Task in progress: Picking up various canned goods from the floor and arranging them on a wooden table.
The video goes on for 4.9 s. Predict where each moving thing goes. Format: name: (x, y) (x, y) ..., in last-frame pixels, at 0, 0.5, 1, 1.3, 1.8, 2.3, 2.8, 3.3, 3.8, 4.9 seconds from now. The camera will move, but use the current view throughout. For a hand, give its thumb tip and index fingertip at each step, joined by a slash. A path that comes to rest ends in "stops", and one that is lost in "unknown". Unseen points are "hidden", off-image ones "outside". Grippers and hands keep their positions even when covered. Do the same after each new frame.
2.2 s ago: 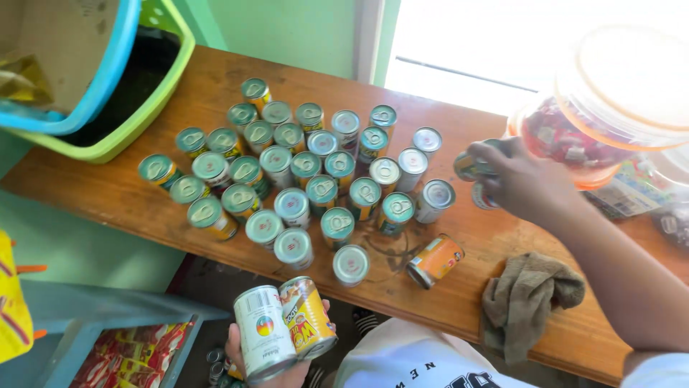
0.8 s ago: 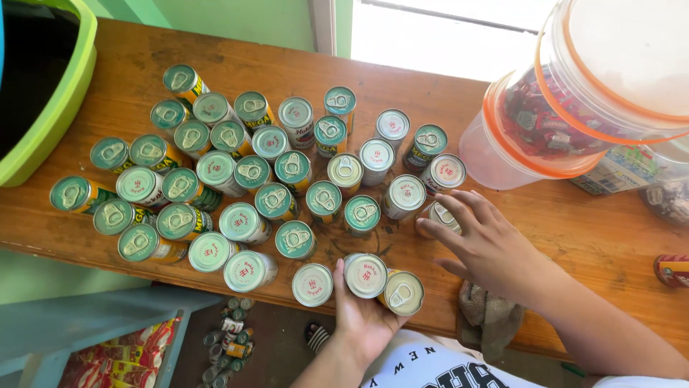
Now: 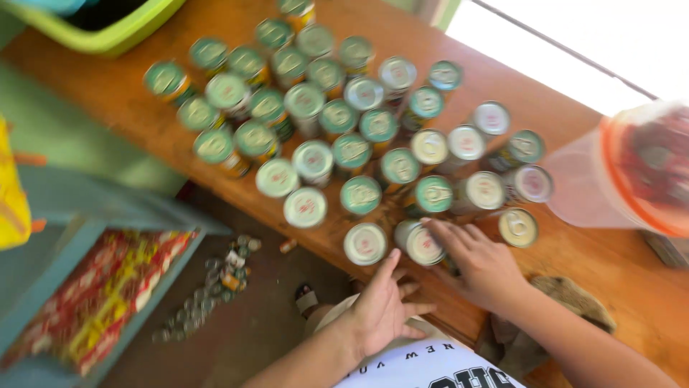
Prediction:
white can with red-stamped lid: (420, 241) (376, 239) stops
yellow can with gold lid: (447, 259) (447, 244) hidden hidden hidden hidden hidden hidden hidden hidden
bunch of green and yellow cans: hidden hidden (244, 268) (244, 268) (244, 268) (232, 274) (234, 272) (233, 271) (233, 267) (261, 342)
bunch of orange and green cans: hidden hidden (252, 228) (252, 228) (252, 228) (245, 234) (253, 230) (256, 230) (246, 227) (245, 257)
left hand: (392, 252)/(415, 267) (316, 293)/(330, 276) (229, 363)/(228, 355) (243, 358)/(229, 363) (247, 301)/(235, 310) (234, 274)/(216, 284) (235, 274)/(212, 280) (236, 279)/(216, 277) (234, 278)/(221, 278) (246, 354)/(236, 355)
right hand: (435, 269)/(427, 219) (445, 269)/(455, 239) (231, 337)/(202, 308) (253, 300)/(231, 286) (263, 256)/(251, 235) (244, 255)/(231, 240) (250, 253)/(241, 238) (250, 253)/(243, 236) (246, 248)/(234, 235) (251, 270)/(228, 270)

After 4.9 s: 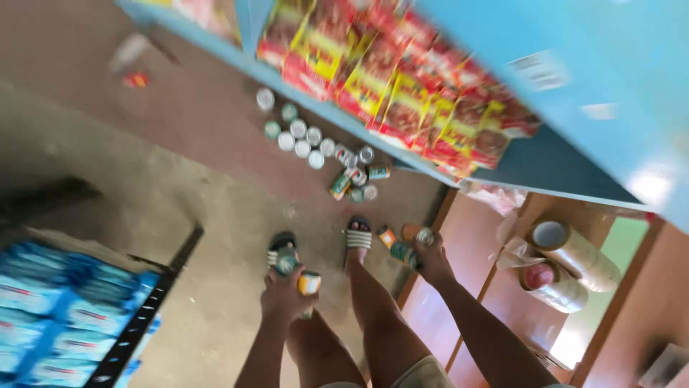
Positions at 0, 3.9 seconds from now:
bunch of green and yellow cans: (296, 274) outside

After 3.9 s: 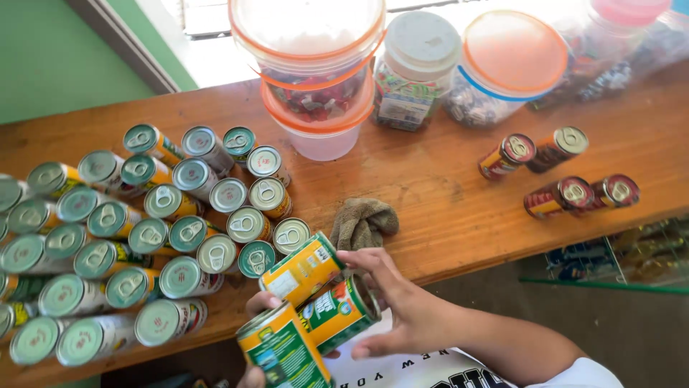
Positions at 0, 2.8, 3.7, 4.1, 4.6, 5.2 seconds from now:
bunch of green, white and orange cans: hidden hidden hidden outside outside (188, 381)
left hand: (273, 372)/(279, 298) (330, 314)/(323, 311) outside outside outside outside
right hand: (356, 351)/(341, 260) (411, 278)/(418, 265) (290, 375)/(260, 369) (233, 386)/outside (198, 359)/(185, 375) (215, 345)/(206, 361)

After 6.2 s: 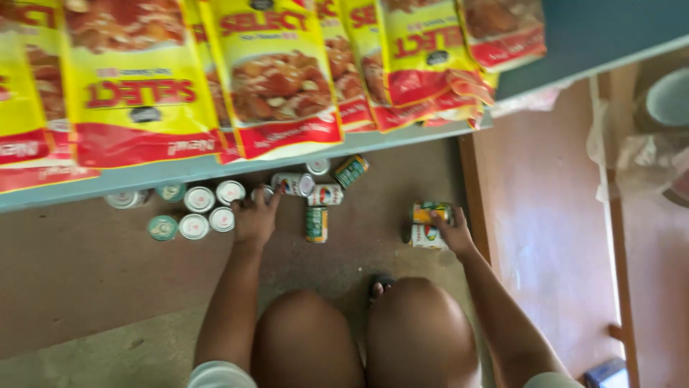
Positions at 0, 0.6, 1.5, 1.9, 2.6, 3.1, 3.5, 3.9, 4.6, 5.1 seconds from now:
bunch of white Hokkaido cans: (267, 194) (326, 253) (349, 244) (334, 247) (321, 248) (338, 245) (348, 262) (473, 361) hidden hidden
bunch of green, white and orange cans: (431, 224) (449, 256) (423, 273) (423, 278) (418, 281) (426, 286) (483, 303) outside hidden hidden
left hand: (270, 208)/(281, 189) (317, 247)/(324, 221) (337, 249)/(317, 202) (324, 247)/(290, 211) (317, 248)/(295, 210) (328, 249)/(320, 213) (319, 264)/(335, 212) (358, 304)/(408, 260) unknown
right hand: (429, 213)/(441, 209) (454, 242)/(455, 244) (404, 274)/(421, 259) (402, 281)/(417, 263) (398, 288)/(411, 267) (407, 297)/(422, 275) (454, 310)/(480, 280) outside unknown

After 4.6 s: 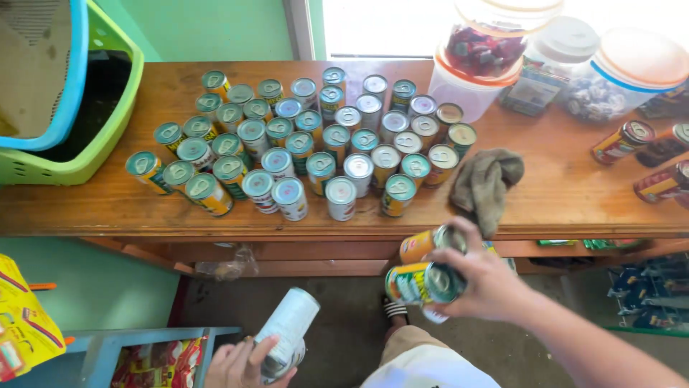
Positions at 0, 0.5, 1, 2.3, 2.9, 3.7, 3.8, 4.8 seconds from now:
bunch of white Hokkaido cans: (284, 332) (293, 233) (175, 161) (203, 116) (163, 93) (168, 124) (168, 124) hidden
bunch of green, white and orange cans: (428, 272) (359, 139) (269, 126) (253, 100) (253, 100) (253, 100) (253, 100) hidden
left hand: (290, 365)/(268, 333) (288, 280)/(255, 235) (195, 217)/(144, 152) (221, 134)/(204, 77) (194, 110)/(176, 72) (298, 336)/(292, 336) (316, 360)/(314, 365) outside
right hand: (436, 307)/(425, 256) (372, 173)/(347, 126) (278, 147)/(249, 108) (245, 125)/(230, 91) (226, 106)/(198, 56) (337, 232)/(280, 237) (328, 255)/(273, 273) (305, 360)/(284, 363)

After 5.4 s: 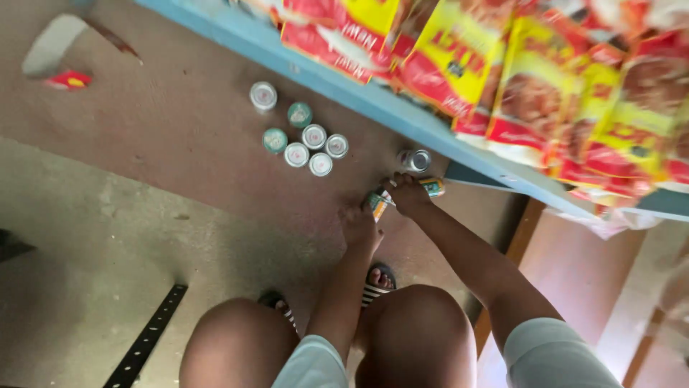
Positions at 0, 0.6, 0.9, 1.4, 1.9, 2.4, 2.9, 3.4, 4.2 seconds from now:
green and yellow Mega can: (375, 206) (364, 218) (355, 217) (320, 209) (302, 208) (286, 207) (293, 220) (298, 225) (284, 208)
green Mega can and white Hokkaido can bunch: (413, 191) (410, 207) (422, 207) (436, 211) (432, 219) (417, 217) (417, 207) (438, 167) (454, 169)
white can with silver lid: (321, 164) (321, 164) (321, 164) (321, 164) (321, 164) (322, 174) (324, 193) (336, 204) (318, 209)
left hand: (380, 235)/(362, 207) (364, 235)/(355, 205) (356, 224)/(344, 191) (331, 206)/(316, 189) (337, 192)/(314, 176) (321, 185)/(314, 158) (337, 196)/(326, 183) (346, 206)/(328, 165) (331, 190)/(303, 153)
right hand: (398, 204)/(386, 186) (398, 213)/(421, 198) (437, 193)/(453, 190) (436, 194)/(449, 200) (436, 207)/(435, 196) (416, 196)/(430, 193) (417, 198)/(430, 183) (419, 174)/(430, 149) (435, 178)/(432, 156)

